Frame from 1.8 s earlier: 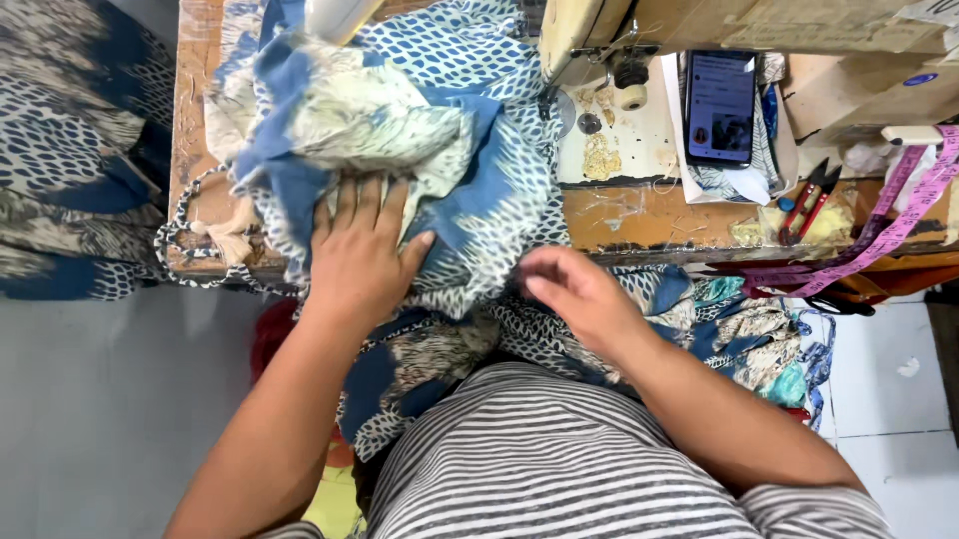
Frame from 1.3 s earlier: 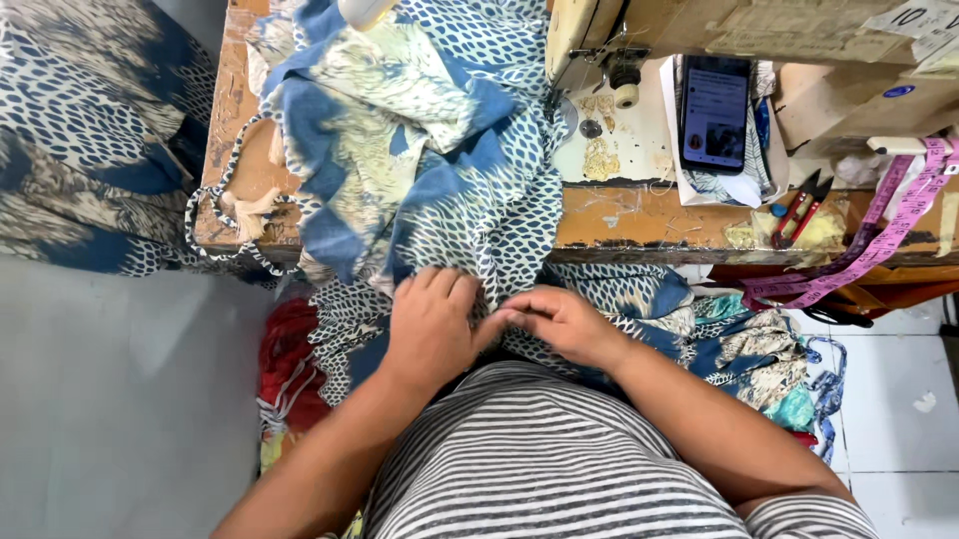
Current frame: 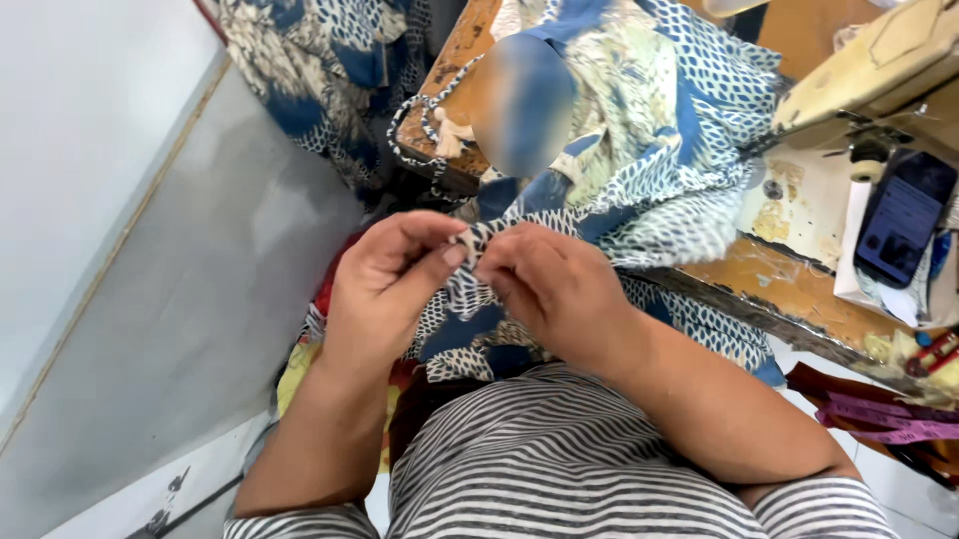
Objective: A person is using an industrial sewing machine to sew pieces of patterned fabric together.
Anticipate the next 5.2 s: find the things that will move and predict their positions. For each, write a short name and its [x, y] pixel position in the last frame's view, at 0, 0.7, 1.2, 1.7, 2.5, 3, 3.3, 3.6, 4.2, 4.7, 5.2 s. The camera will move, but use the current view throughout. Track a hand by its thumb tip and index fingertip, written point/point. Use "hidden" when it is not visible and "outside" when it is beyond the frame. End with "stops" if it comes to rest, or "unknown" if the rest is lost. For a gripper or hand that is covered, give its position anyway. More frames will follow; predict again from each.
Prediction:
blue and cream patterned fabric garment: [599, 157] [603, 178] [658, 128] [675, 116] [660, 125] [661, 121] [662, 129] [680, 134] [666, 194] [643, 185] [657, 188]
left hand: [459, 245]/[457, 223] [413, 171]/[403, 150] [680, 256]/[685, 205] [705, 213]/[706, 177] [687, 246]/[695, 193] [676, 229]/[693, 186] [694, 275]/[713, 207] [647, 328]/[650, 312] [413, 444]/[425, 419] [396, 377]/[391, 359] [635, 377]/[640, 365]
right hand: [479, 269]/[480, 259] [545, 303]/[542, 292] [695, 253]/[688, 233] [741, 253]/[757, 217] [736, 241]/[723, 230] [725, 260]/[711, 251] [712, 253]/[706, 238] [678, 325]/[681, 304] [674, 330]/[650, 303] [616, 266]/[612, 214] [694, 374]/[688, 357]

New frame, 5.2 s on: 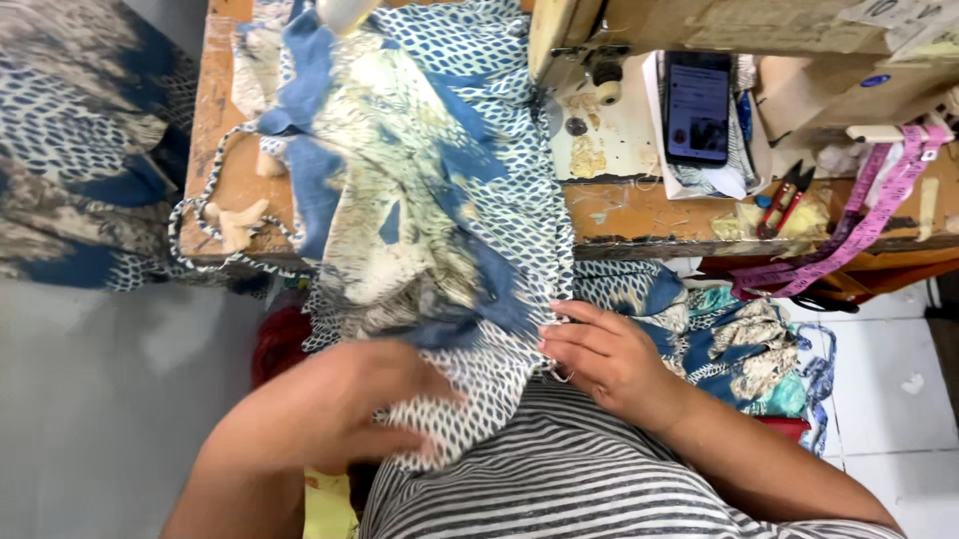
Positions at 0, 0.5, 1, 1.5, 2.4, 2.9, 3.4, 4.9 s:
blue and cream patterned fabric garment: [420, 217] [424, 170] [403, 159] [407, 159] [404, 154] [406, 153] [404, 156] [405, 140]
left hand: [438, 436]/[462, 405] [463, 149]/[450, 111] [522, 216]/[520, 206] [533, 215]/[539, 207] [534, 171]/[539, 158] [544, 196]/[540, 155] [547, 204]/[544, 159] [538, 221]/[540, 182]
right hand: [553, 360]/[539, 349] [544, 353]/[524, 341] [521, 353]/[505, 347] [538, 343]/[524, 333] [554, 320]/[538, 312] [586, 311]/[566, 304] [581, 319]/[563, 313] [563, 304]/[545, 294]

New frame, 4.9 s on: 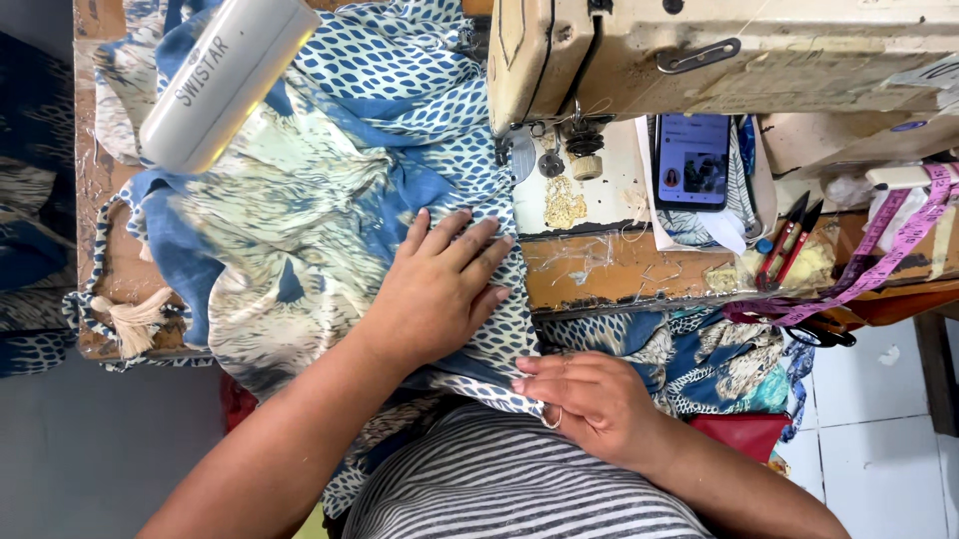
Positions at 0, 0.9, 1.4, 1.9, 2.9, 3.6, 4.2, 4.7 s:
blue and cream patterned fabric garment: [337, 210] [332, 190] [335, 192] [333, 202] [330, 199] [327, 202] [325, 192] [322, 192]
left hand: [508, 291]/[508, 241] [513, 259]/[502, 195] [462, 263]/[429, 183] [492, 278]/[495, 264] [505, 278]/[492, 269] [496, 264]/[486, 258] [506, 286]/[504, 257] [498, 306]/[511, 258]
right hand: [538, 405]/[516, 392] [530, 364]/[514, 352] [518, 355]/[500, 339] [506, 354]/[492, 340] [507, 366]/[486, 348] [490, 361]/[477, 342] [504, 374]/[489, 352] [519, 367]/[500, 357]

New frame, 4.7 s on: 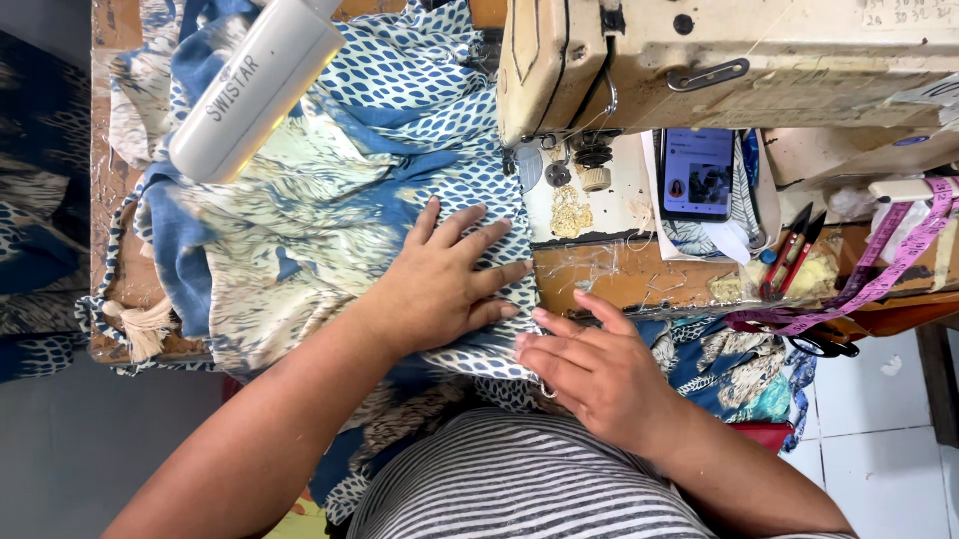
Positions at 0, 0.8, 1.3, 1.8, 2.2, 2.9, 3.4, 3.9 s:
blue and cream patterned fabric garment: [342, 198] [341, 200] [334, 186] [332, 185] [334, 184] [334, 184] [338, 178] [341, 205]
left hand: [511, 312]/[524, 265] [506, 301]/[525, 250] [500, 267]/[518, 216] [517, 269]/[518, 221] [517, 268]/[526, 217] [509, 265]/[518, 217] [511, 230]/[518, 187] [507, 335]/[500, 305]
right hand: [533, 373]/[515, 363] [524, 352]/[505, 345] [518, 321]/[498, 305] [518, 298]/[497, 287] [530, 300]/[506, 285] [517, 291]/[496, 283] [520, 253]/[501, 250] [524, 263]/[497, 254]

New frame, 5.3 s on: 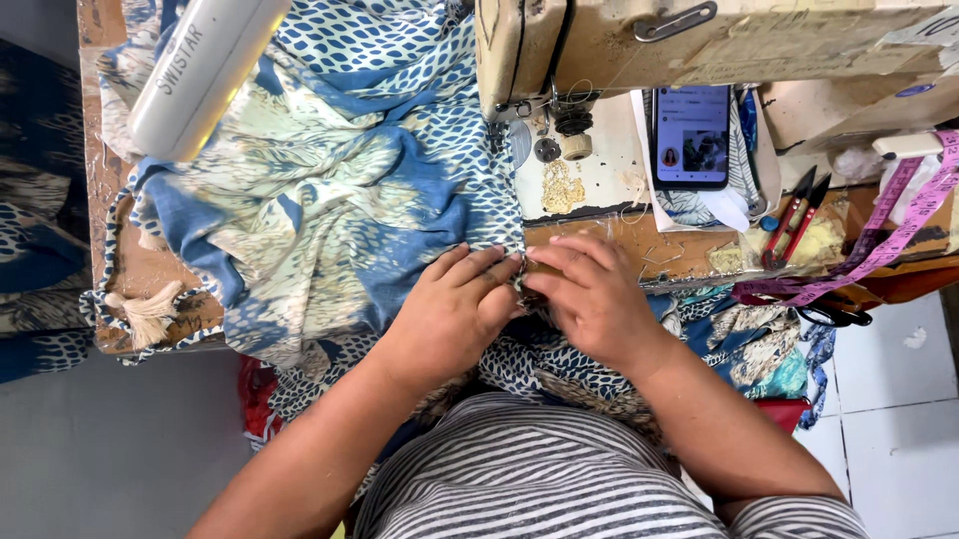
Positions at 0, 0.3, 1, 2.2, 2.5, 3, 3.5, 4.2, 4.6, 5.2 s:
blue and cream patterned fabric garment: [337, 183] [319, 181] [313, 170] [311, 171] [313, 171] [322, 182] [341, 191] [336, 200] [331, 193] [334, 206]
left hand: [525, 303]/[506, 291] [502, 312]/[480, 294] [497, 267]/[487, 185] [505, 244]/[478, 164] [506, 216]/[473, 139] [497, 217]/[468, 131] [413, 343]/[371, 291] [366, 211]/[385, 199] [463, 294]/[479, 279] [476, 322]/[474, 325]
right hand: [546, 283]/[525, 274] [533, 203]/[510, 193] [528, 194]/[509, 199] [528, 205]/[506, 191] [530, 185]/[505, 166] [548, 198]/[523, 174] [523, 360]/[510, 340] [504, 337]/[499, 320] [499, 332]/[495, 324] [496, 362]/[510, 330]

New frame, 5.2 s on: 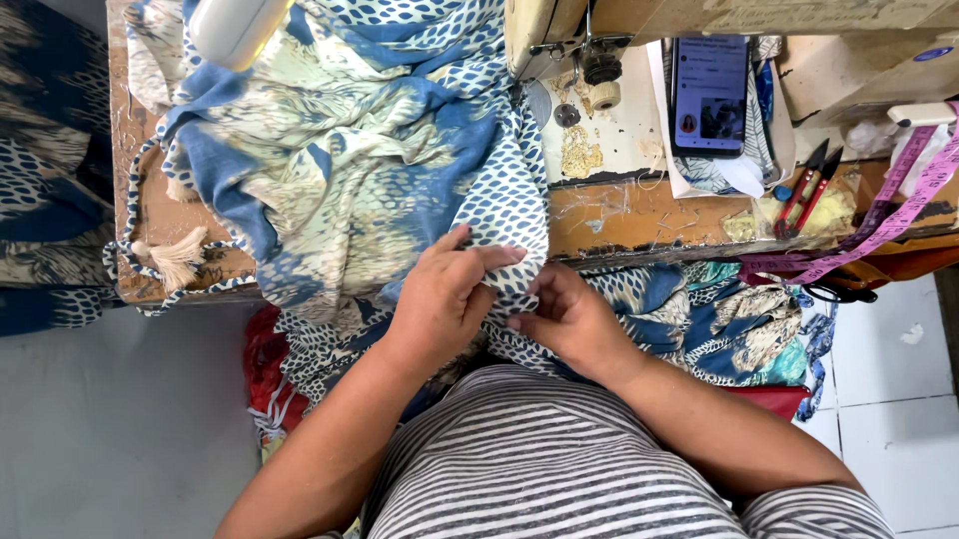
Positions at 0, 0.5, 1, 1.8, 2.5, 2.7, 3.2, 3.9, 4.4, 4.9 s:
blue and cream patterned fabric garment: [360, 157] [371, 184] [369, 190] [356, 166] [348, 158] [345, 162] [361, 156] [358, 147] stops
left hand: [496, 276]/[495, 278] [538, 328]/[539, 323] [539, 337]/[543, 323] [479, 289]/[480, 281] [476, 271]/[480, 261] [486, 278]/[488, 267] [545, 339]/[541, 337] [501, 331]/[507, 332] [525, 343]/[522, 342] [550, 339]/[541, 341]
right hand: [512, 322]/[527, 291] [557, 334]/[552, 306] [583, 324]/[564, 288] [505, 274]/[494, 263] [497, 258]/[485, 247] [500, 266]/[490, 257] [546, 319]/[534, 310] [505, 304]/[494, 267] [547, 226]/[531, 221] [540, 164]/[551, 165]

